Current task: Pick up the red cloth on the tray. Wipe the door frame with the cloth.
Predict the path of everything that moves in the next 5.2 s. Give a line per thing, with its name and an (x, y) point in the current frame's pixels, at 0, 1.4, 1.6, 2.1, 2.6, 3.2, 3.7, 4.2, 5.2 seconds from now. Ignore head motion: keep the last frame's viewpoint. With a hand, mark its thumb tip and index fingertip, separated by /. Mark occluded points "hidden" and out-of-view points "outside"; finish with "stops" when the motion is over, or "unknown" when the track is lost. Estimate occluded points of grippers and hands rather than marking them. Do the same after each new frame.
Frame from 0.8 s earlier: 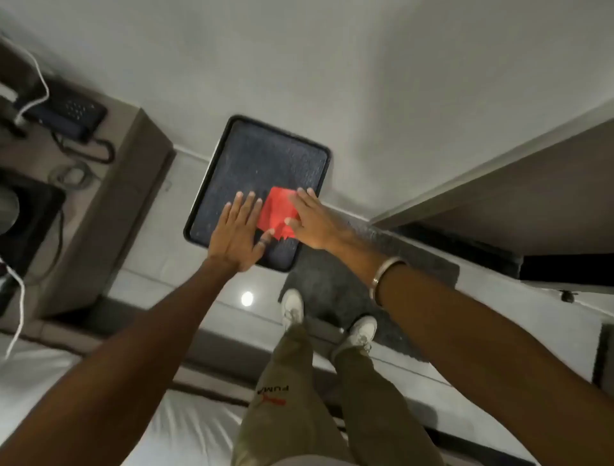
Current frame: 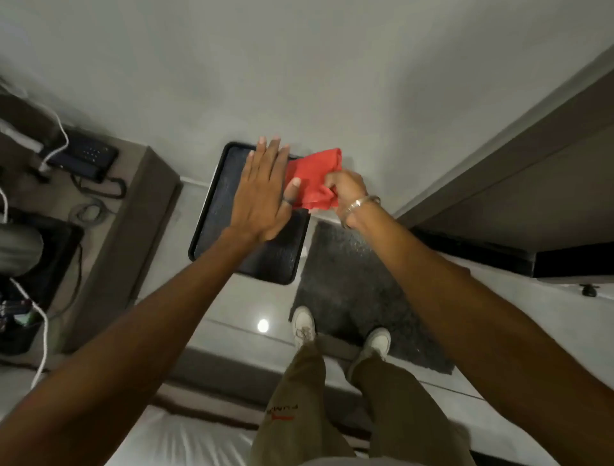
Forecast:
red cloth: (315, 180) hidden outside outside hidden hidden hidden hidden hidden

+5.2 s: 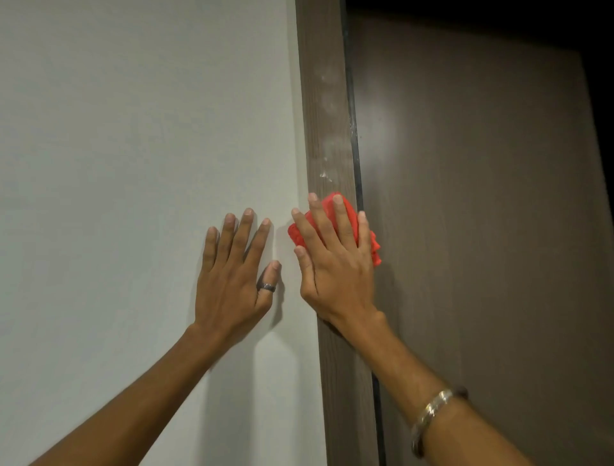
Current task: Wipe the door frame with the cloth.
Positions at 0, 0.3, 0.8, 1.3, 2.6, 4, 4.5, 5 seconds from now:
red cloth: (335, 231) (339, 290) (326, 99) (329, 137) (323, 45) (334, 160) (349, 371) (348, 367)
left hand: (271, 261)/(257, 218) (272, 261)/(255, 218) (275, 162)/(257, 119) (282, 126)/(259, 82) (269, 128)/(246, 86) (293, 272)/(276, 228) (290, 350)/(278, 305) (285, 367)/(271, 325)
right hand: (302, 242)/(307, 203) (301, 292)/(309, 251) (291, 102)/(293, 68) (291, 132)/(303, 95) (293, 47)/(294, 20) (302, 161)/(312, 129) (313, 384)/(319, 340) (314, 382)/(325, 342)

